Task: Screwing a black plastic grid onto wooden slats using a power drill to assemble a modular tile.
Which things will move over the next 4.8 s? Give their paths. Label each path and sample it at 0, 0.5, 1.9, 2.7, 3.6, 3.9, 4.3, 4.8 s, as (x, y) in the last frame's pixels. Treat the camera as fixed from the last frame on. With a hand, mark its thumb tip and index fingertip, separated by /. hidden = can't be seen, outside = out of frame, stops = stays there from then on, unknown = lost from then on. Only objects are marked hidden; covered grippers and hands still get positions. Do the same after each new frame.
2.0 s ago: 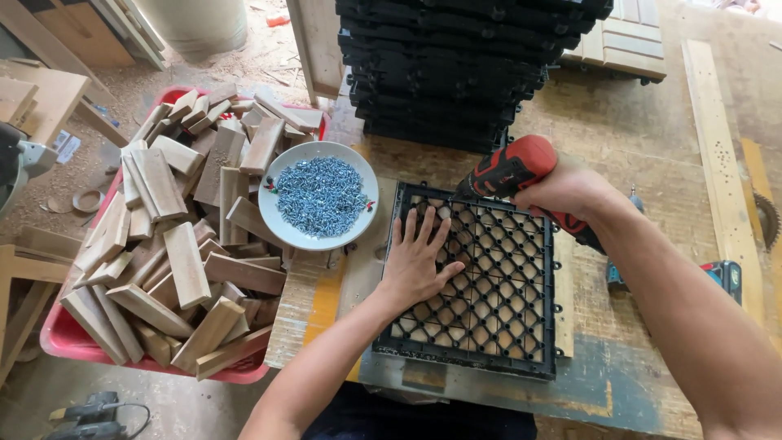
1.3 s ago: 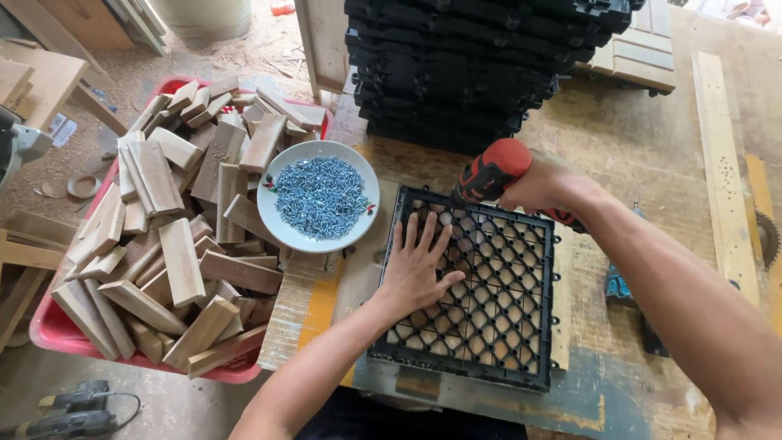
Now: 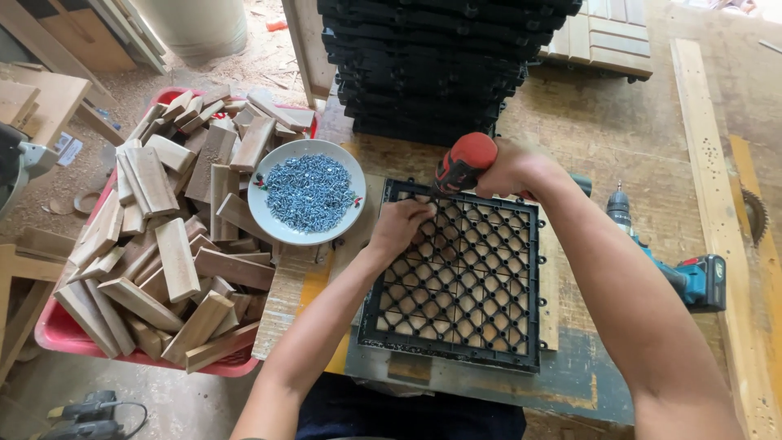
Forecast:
red and black cordless drill: (470, 163) (498, 239) (479, 244) (496, 203) (451, 155) (434, 158) (419, 156) (424, 167)
small metal screw: hidden hidden (378, 205) (396, 189) hidden hidden hidden hidden
left hand: (424, 209)/(428, 209) (312, 168)/(307, 170) (368, 194)/(378, 204) (394, 205)/(399, 206) (413, 245)/(401, 220) (413, 244)/(401, 218) (411, 240)/(399, 218) (406, 241)/(400, 217)
right hand: (485, 194)/(487, 183) (500, 260)/(494, 220) (449, 274)/(464, 266) (479, 244)/(493, 222) (455, 191)/(456, 167) (443, 190)/(442, 172) (431, 191)/(439, 172) (441, 198)/(447, 179)

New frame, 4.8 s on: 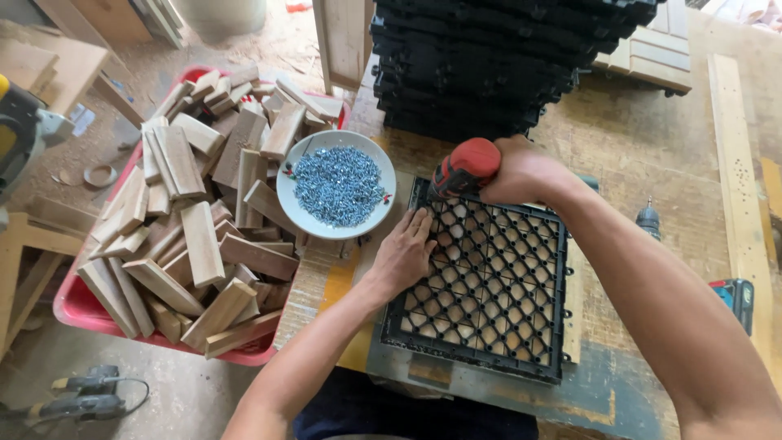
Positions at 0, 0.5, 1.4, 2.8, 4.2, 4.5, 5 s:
red and black cordless drill: (469, 169) (588, 240) (522, 276) (593, 171) (532, 175) (585, 187) (608, 316)
small metal screw: hidden hidden (422, 209) (503, 197) hidden hidden hidden
left hand: (437, 241)/(432, 216) (353, 192)/(349, 186) (403, 191)/(399, 198) (480, 243)/(454, 193) (485, 242)/(482, 213) (390, 184)/(384, 167) (339, 189)/(337, 180)
right hand: (486, 202)/(491, 183) (557, 273)/(575, 250) (485, 298)/(499, 286) (595, 213)/(588, 202) (549, 208)/(555, 189) (579, 226)/(586, 201) (565, 327)/(587, 300)

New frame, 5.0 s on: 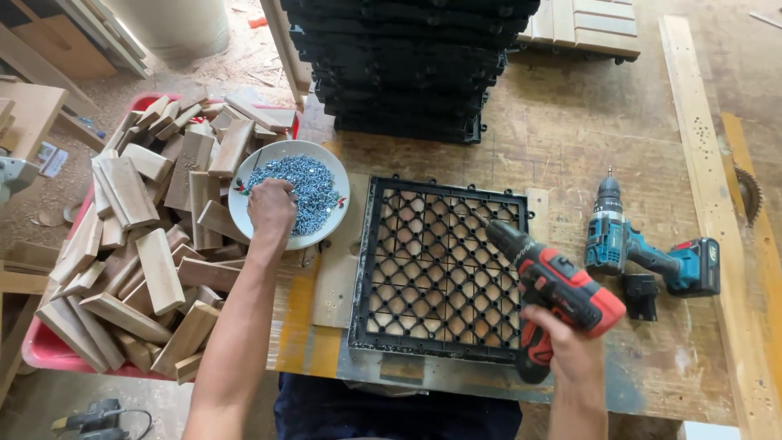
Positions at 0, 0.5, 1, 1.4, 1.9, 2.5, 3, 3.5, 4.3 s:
red and black cordless drill: (562, 291) (499, 333) (508, 327) (496, 332) (489, 333) (545, 285) (514, 222) (490, 205) (499, 209)
small metal screw: hidden hidden hidden (414, 254) (396, 263) (434, 250) hidden hidden hidden
left hand: (296, 198)/(293, 189) (289, 207)/(295, 202) (321, 195)/(321, 194) (407, 249)/(412, 252) (392, 261)/(395, 264) (430, 258)/(422, 248) (458, 303)/(432, 228) (456, 303)/(432, 226) (458, 294)/(429, 226)
right hand: (522, 308)/(541, 278) (492, 352)/(497, 307) (499, 351)/(505, 330) (477, 348)/(478, 332) (463, 355)/(467, 340) (531, 321)/(536, 302) (514, 259)/(533, 248) (499, 238)/(508, 229) (508, 243)/(514, 239)

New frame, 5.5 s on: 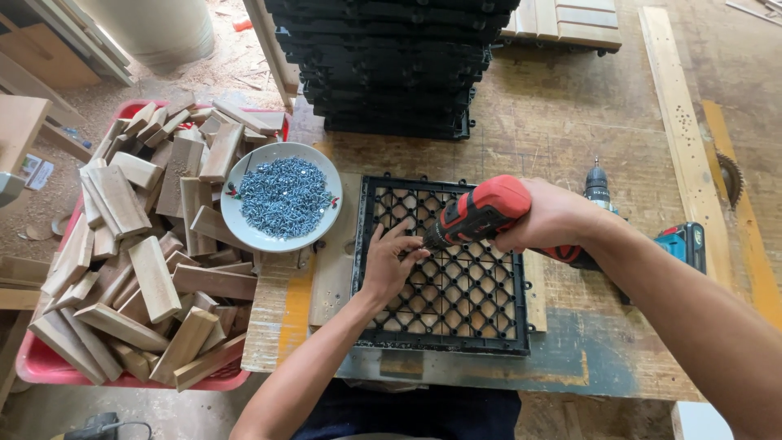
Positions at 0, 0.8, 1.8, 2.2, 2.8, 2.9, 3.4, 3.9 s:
red and black cordless drill: (489, 211) (490, 190) (493, 195) (481, 200) (481, 192) (474, 195) (467, 201) (498, 208)
left hand: (428, 251)/(423, 251) (441, 274)/(406, 208) (432, 241)/(427, 237) (433, 247)/(426, 227) (447, 271)/(426, 208) (447, 272)/(425, 209) (449, 269)/(426, 208) (428, 251)/(404, 191)
right hand: (498, 247)/(495, 240) (495, 222)/(501, 211) (495, 228)/(497, 222) (497, 232)/(506, 222) (496, 223)/(498, 210) (488, 228)/(490, 208) (488, 237)/(492, 212) (518, 242)/(505, 222)

